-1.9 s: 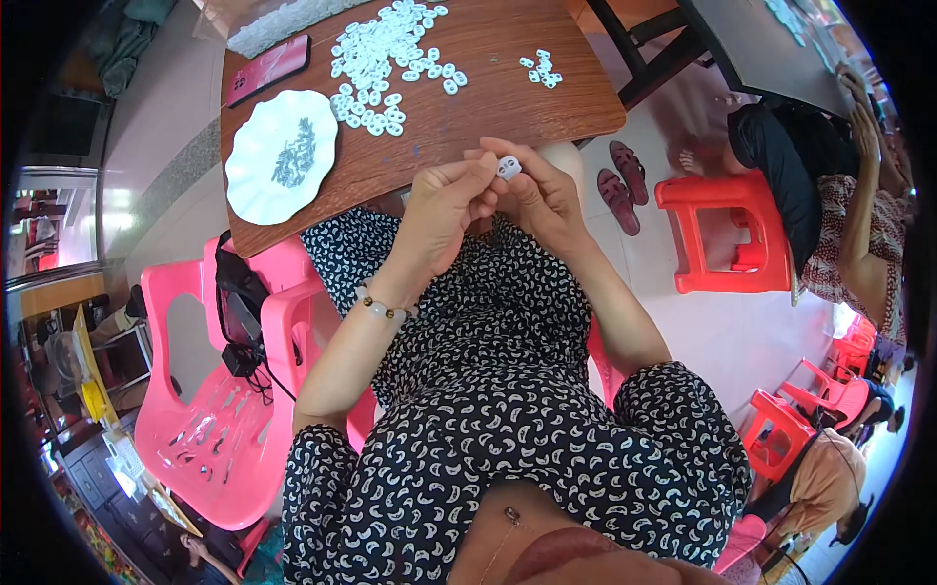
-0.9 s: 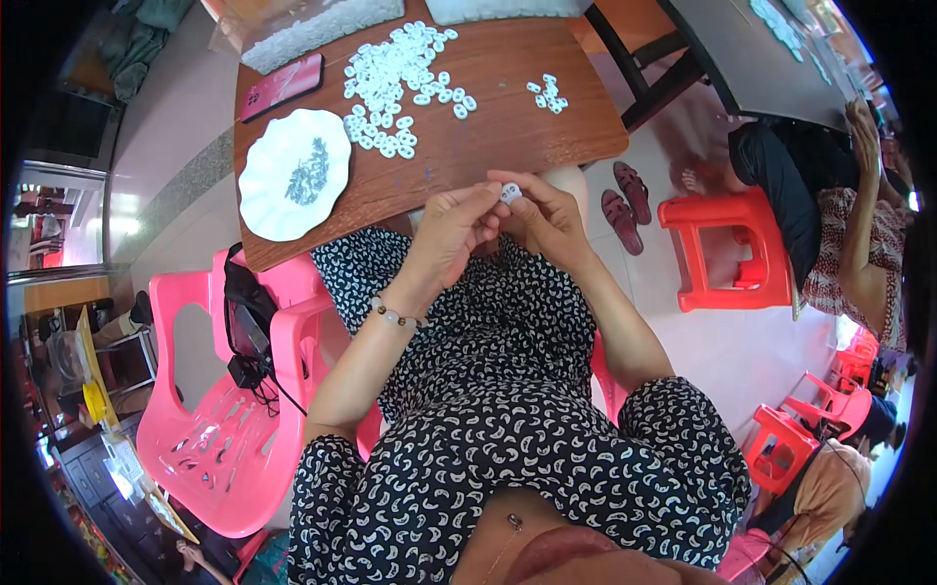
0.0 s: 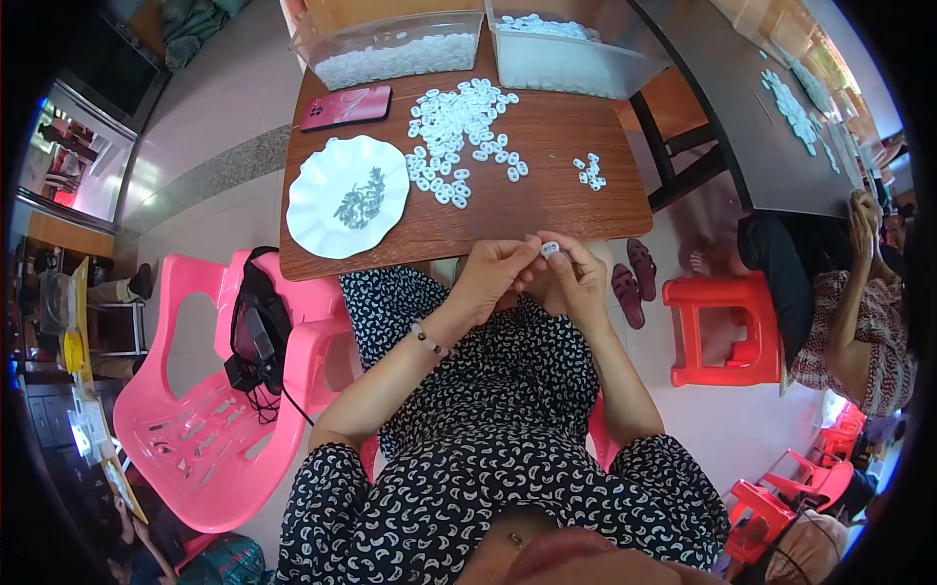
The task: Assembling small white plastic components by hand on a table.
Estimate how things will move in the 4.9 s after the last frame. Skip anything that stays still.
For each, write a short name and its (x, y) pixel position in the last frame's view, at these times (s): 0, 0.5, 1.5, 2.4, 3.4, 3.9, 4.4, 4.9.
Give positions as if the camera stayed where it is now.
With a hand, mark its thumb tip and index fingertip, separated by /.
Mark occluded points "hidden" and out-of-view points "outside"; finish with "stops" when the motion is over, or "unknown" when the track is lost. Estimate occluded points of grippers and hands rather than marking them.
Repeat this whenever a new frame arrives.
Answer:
white plastic two-hole cord lock: (550, 249) (563, 89) hidden hidden hidden hidden hidden hidden
small white plastic insert: hidden hidden hidden hidden hidden (509, 191) (517, 244) (499, 256)
left hand: (536, 241)/(542, 263) (474, 215)/(466, 227) (482, 219)/(473, 228) (481, 221)/(474, 227) (479, 218)/(472, 224) (470, 212)/(468, 213) (342, 204)/(336, 193) (357, 192)/(349, 193)
right hand: (553, 253)/(544, 232) (562, 90)/(559, 87) (482, 147)/(451, 129) (474, 160)/(464, 147) (489, 148)/(488, 142) (511, 185)/(499, 185) (521, 241)/(511, 238) (501, 252)/(493, 250)

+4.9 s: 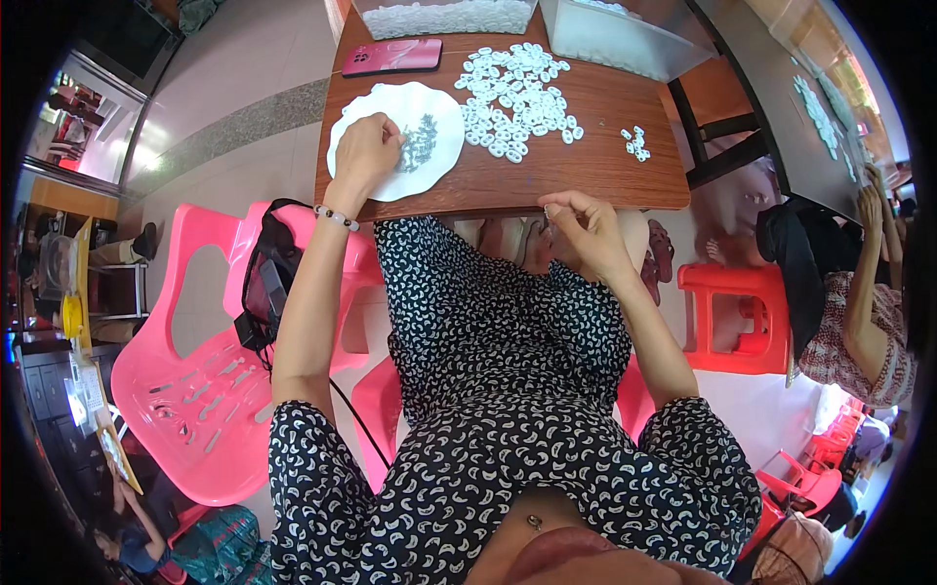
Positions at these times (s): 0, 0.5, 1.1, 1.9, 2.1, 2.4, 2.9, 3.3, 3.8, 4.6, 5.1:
small white plastic insert: (549, 212) (515, 194) (418, 136) (417, 137) (414, 135) (423, 127) (428, 122) (454, 131) (484, 154) (538, 179) (555, 186)
left hand: (400, 139)/(392, 140) (392, 124)/(392, 131) (408, 138)/(405, 142) (407, 130)/(414, 149) (406, 131)/(410, 152) (410, 130)/(418, 149) (405, 124)/(414, 144) (433, 133)/(440, 142) (477, 150)/(486, 161) (527, 168)/(532, 178) (543, 182)/(545, 190)
right hand: (552, 208)/(542, 206) (517, 187)/(511, 188) (427, 134)/(427, 132) (425, 135)/(428, 129) (422, 135)/(426, 132) (426, 132)/(429, 132) (429, 121)/(432, 124) (458, 129)/(457, 133) (496, 161)/(490, 155) (548, 182)/(545, 183) (565, 185)/(561, 192)

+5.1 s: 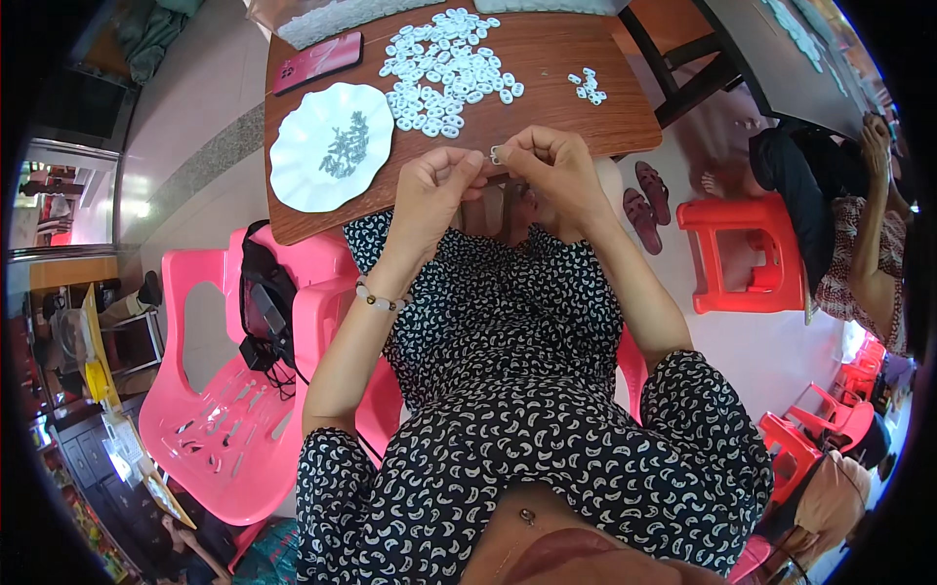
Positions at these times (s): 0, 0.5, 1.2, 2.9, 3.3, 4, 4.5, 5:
small white plastic insert: (495, 155) (493, 161) (491, 166) (503, 161) (529, 157) (565, 163) (540, 172) (538, 179)
left hand: (478, 155)/(487, 162) (481, 160)/(489, 169) (485, 164)/(491, 170) (484, 160)/(496, 166) (461, 155)/(471, 145) (362, 109)/(360, 107) (326, 131)/(331, 129) (333, 133)/(332, 128)
right hand: (505, 152)/(504, 160) (503, 159)/(504, 165) (498, 164)/(502, 170) (512, 160)/(510, 167) (537, 156)/(535, 163) (572, 161)/(568, 169) (547, 170)/(547, 180) (544, 176)/(543, 184)

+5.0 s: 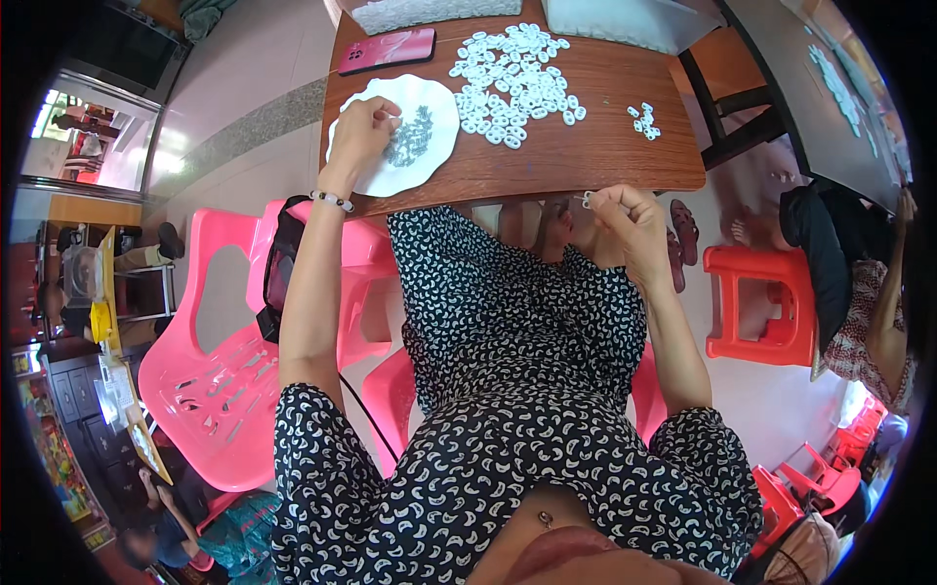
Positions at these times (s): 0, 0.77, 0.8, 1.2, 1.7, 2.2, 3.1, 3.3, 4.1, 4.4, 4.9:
small white plastic insert: (589, 200) (578, 201) (574, 201) (565, 202) (566, 202) (568, 205) (568, 203) (571, 204) (572, 144) (572, 124) (577, 127)
left hand: (392, 123)/(392, 117) (378, 111)/(377, 114) (376, 110)/(376, 112) (362, 112)/(372, 118) (371, 113)/(378, 117) (363, 110)/(368, 110) (379, 117)/(389, 118) (385, 120)/(395, 122) (536, 131)/(542, 123) (542, 128)/(550, 125) (546, 132)/(552, 137)
right hand: (595, 199)/(593, 206) (586, 201)/(582, 207) (585, 202)/(581, 207) (574, 201)/(570, 209) (575, 204)/(574, 216) (578, 206)/(574, 217) (578, 201)/(572, 208) (577, 206)/(575, 210) (594, 114)/(585, 119) (593, 112)/(587, 120) (586, 120)/(584, 129)

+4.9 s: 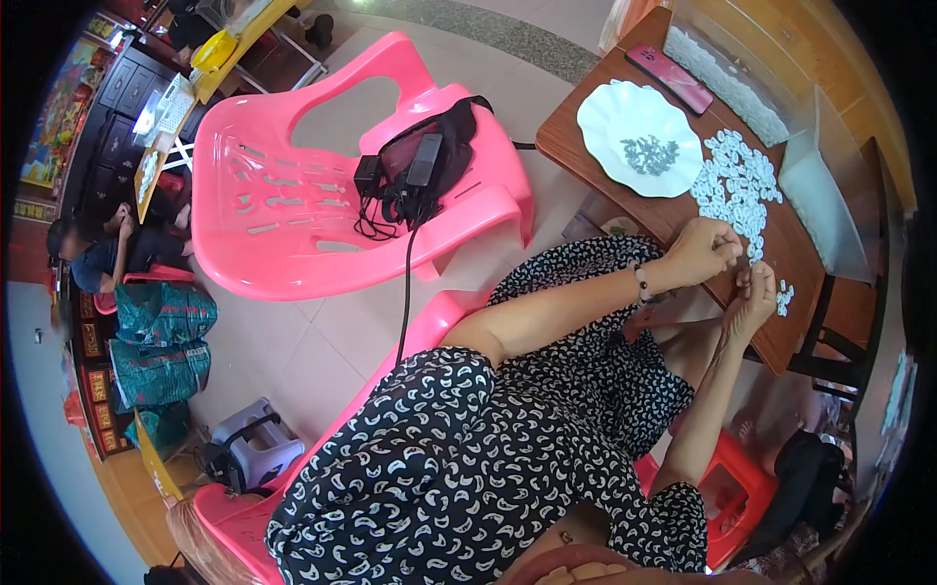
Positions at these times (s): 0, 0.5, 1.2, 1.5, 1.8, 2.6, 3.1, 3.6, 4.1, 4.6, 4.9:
left hand: (739, 249)/(737, 256) (734, 246)/(722, 248) (732, 245)/(720, 248) (734, 245)/(722, 251) (733, 246)/(719, 253) (734, 233)/(721, 248) (721, 189)/(712, 184) (717, 232)/(718, 217) (719, 227)/(717, 220) (735, 223)/(725, 220) (728, 225)/(725, 230)

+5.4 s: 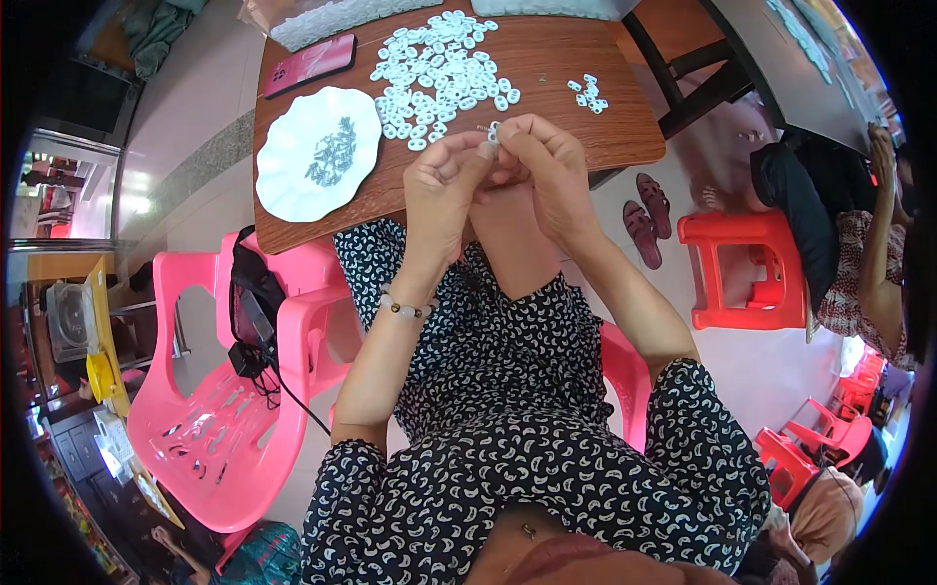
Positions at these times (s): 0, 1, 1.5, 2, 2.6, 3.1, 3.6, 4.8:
small white plastic insert: (495, 132) (503, 157) (514, 160) (515, 161) (514, 167) (510, 170) (524, 178) (523, 189)
white oval plastic shell: (488, 143) (478, 159) (488, 157) (492, 159) (495, 161) (502, 164) (516, 174) (514, 185)
left hand: (487, 148)/(487, 141) (469, 162)/(482, 156) (476, 157)/(491, 158) (480, 159)/(493, 158) (485, 165)/(497, 161) (492, 170)/(504, 166) (496, 175)/(511, 175) (493, 182)/(511, 193)
right hand: (508, 129)/(498, 143) (515, 151)/(516, 167) (523, 157)/(525, 169) (522, 158)/(527, 171) (521, 163)/(527, 176) (520, 168)/(523, 174) (532, 173)/(510, 149) (530, 190)/(489, 175)

